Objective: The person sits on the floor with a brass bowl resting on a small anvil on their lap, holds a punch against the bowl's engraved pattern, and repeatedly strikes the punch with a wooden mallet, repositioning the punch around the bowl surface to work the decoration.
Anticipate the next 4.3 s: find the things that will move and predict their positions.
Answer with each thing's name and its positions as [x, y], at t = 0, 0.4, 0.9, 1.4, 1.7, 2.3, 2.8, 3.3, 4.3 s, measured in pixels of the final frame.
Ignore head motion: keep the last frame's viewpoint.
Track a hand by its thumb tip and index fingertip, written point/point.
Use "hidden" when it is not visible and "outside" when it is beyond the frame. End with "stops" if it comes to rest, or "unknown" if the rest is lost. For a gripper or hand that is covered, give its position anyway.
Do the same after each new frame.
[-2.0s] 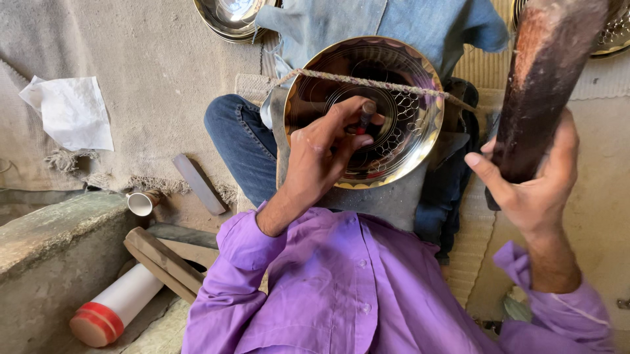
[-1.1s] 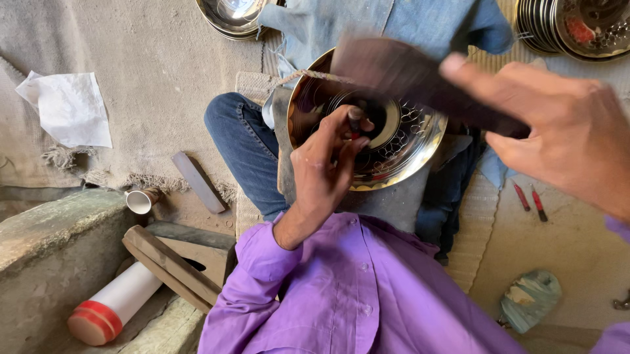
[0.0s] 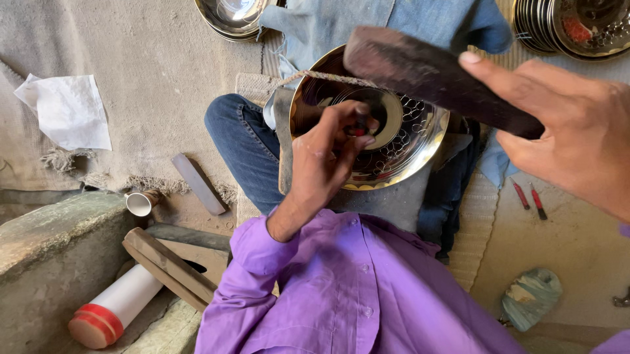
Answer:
dark wooden mallet: [438, 81] [574, 84] [494, 117] [452, 182] [468, 174] [495, 165] [422, 111] [404, 90] [437, 93]
metal punch with red band: [359, 123] [378, 124] [393, 141] [398, 160] [403, 147] [399, 151] [344, 126] [325, 133] [364, 123]
left hand: [366, 136]/[359, 107] [373, 142]/[380, 104] [376, 154]/[406, 120] [379, 171]/[419, 148] [383, 159]/[424, 132] [373, 159]/[417, 136] [352, 137]/[341, 107] [346, 139]/[322, 124] [372, 141]/[363, 109]
right hand: [508, 123]/[466, 56] [497, 135]/[545, 74] [472, 180]/[497, 121] [457, 211]/[495, 179] [452, 211]/[492, 174] [456, 201]/[485, 165] [488, 148]/[457, 88] [507, 124]/[427, 78] [503, 138]/[458, 63]

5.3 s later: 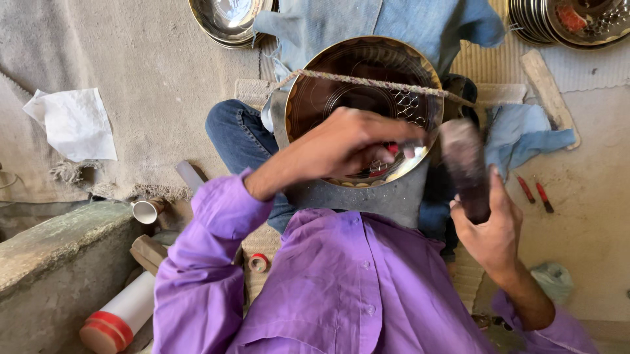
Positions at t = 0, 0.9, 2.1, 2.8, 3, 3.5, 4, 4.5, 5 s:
dark wooden mallet: [467, 169] [437, 103] [440, 100] [454, 188] [481, 192] [529, 213] [541, 158] [495, 145] [482, 84]
metal punch with red band: [402, 148] [353, 125] [376, 128] [403, 167] [405, 173] [394, 118] [413, 137] [411, 139] [378, 116]
left hand: [394, 160]/[423, 131] [360, 140]/[355, 107] [375, 147]/[378, 108] [386, 179]/[423, 158] [384, 182]/[427, 166] [391, 133]/[406, 95] [400, 156]/[429, 118] [398, 157]/[429, 122] [376, 134]/[379, 94]
right hand: [459, 201]/[498, 164] [485, 146]/[465, 81] [492, 145]/[465, 71] [461, 209]/[493, 185] [457, 207]/[483, 191] [450, 197]/[480, 194] [473, 203]/[541, 183] [491, 183]/[527, 147] [502, 144]/[509, 73]

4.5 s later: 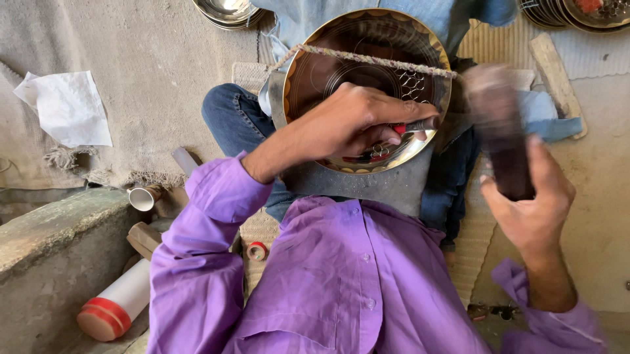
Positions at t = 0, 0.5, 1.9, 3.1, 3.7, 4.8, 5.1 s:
dark wooden mallet: [500, 133] [490, 67] [458, 56] [449, 70] [474, 96] [475, 156] [504, 204]
metal punch with red band: [414, 126] [380, 101] [367, 99] [369, 100] [402, 111] [415, 140] [415, 161]
left hand: [401, 145]/[433, 108] [378, 121]/[382, 77] [374, 116]/[369, 80] [377, 117]/[368, 81] [394, 134]/[411, 93] [399, 147]/[439, 128] [392, 163]/[437, 166]
right hand: [494, 173]/[534, 135] [508, 132]/[519, 54] [503, 114]/[497, 38] [521, 111]/[480, 50] [497, 147]/[515, 82] [482, 185]/[511, 153] [463, 200]/[500, 192]

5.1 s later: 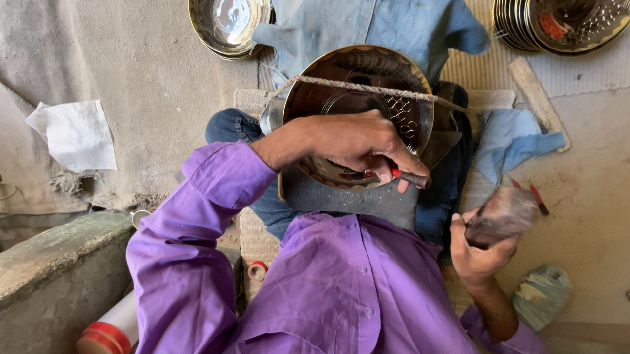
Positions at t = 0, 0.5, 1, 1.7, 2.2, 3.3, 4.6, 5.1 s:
dark wooden mallet: [497, 216] [446, 203] [482, 184] [508, 185] [450, 134] [553, 128] [460, 195] [475, 252]
metal punch with red band: [408, 177] [402, 189] [404, 156] [408, 164] [384, 134] [383, 131] [405, 176] [397, 200]
left hand: [387, 179]/[430, 181] [382, 193]/[411, 199] [392, 167]/[427, 142] [389, 173]/[426, 155] [374, 151]/[390, 110] [379, 153]/[386, 115] [384, 184]/[428, 169] [377, 202]/[416, 212]
right hand: [459, 214]/[492, 204] [454, 212]/[475, 216] [436, 203]/[477, 182] [460, 211]/[508, 185] [477, 176]/[486, 122] [505, 174]/[568, 129] [453, 220]/[489, 198] [454, 225]/[472, 228]

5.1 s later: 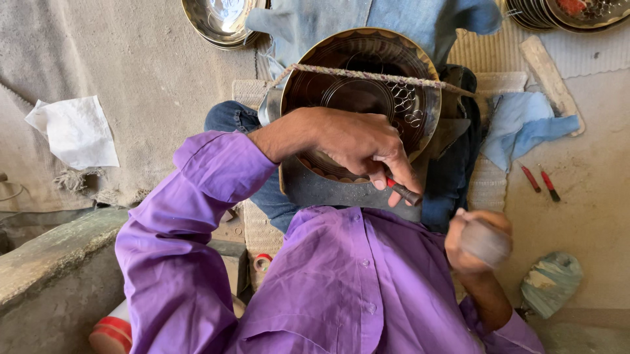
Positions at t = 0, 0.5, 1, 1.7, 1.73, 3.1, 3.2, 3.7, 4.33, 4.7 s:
dark wooden mallet: [483, 241] [451, 199] [476, 184] [476, 167] [479, 165] [416, 105] [414, 82] [426, 54] [410, 98] [434, 88]
metal punch with red band: [403, 191] [405, 181] [407, 163] [393, 142] [397, 144] [343, 136] [336, 131] [332, 129] [345, 132] [349, 124]
left hand: [382, 193]/[423, 203] [383, 181]/[429, 182] [389, 177]/[430, 154] [387, 161]/[409, 122] [386, 162]/[411, 124] [355, 139]/[336, 113] [354, 142]/[331, 118] [350, 138]/[326, 116] [358, 139]/[340, 110] [362, 134]/[348, 103]
right hand: [461, 214]/[480, 217] [455, 206]/[480, 207] [466, 201]/[508, 191] [458, 193]/[506, 168] [460, 192]/[510, 167] [501, 127]/[436, 80] [502, 116]/[436, 71] [496, 94]/[449, 27] [488, 116]/[426, 58] [486, 133]/[453, 63]

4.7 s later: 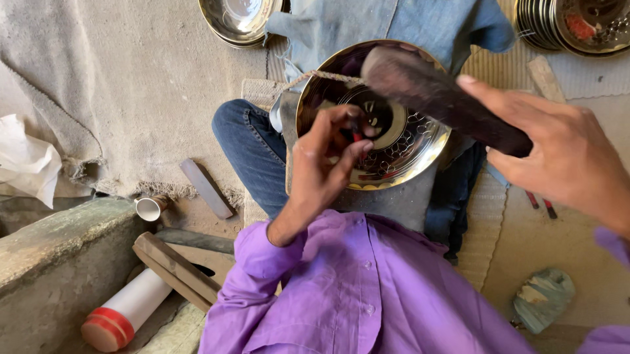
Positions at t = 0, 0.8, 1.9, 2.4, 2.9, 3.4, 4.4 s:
dark wooden mallet: [443, 100] [544, 203] [471, 148] [431, 97] [436, 88] [424, 96] [476, 188]
metal punch with red band: [356, 130] [405, 167] [388, 141] [350, 127] [338, 128] [351, 124] [404, 169]
left hand: [368, 141]/[357, 109] [385, 181]/[426, 155] [373, 157]/[398, 118] [357, 145]/[348, 115] [354, 138]/[332, 115] [360, 141]/[349, 110] [384, 180]/[427, 161]
right hand: [490, 148]/[464, 77] [469, 218]/[539, 203] [467, 193]/[495, 144] [485, 146]/[453, 80] [506, 127]/[471, 69] [488, 140]/[447, 80] [450, 216]/[493, 187]

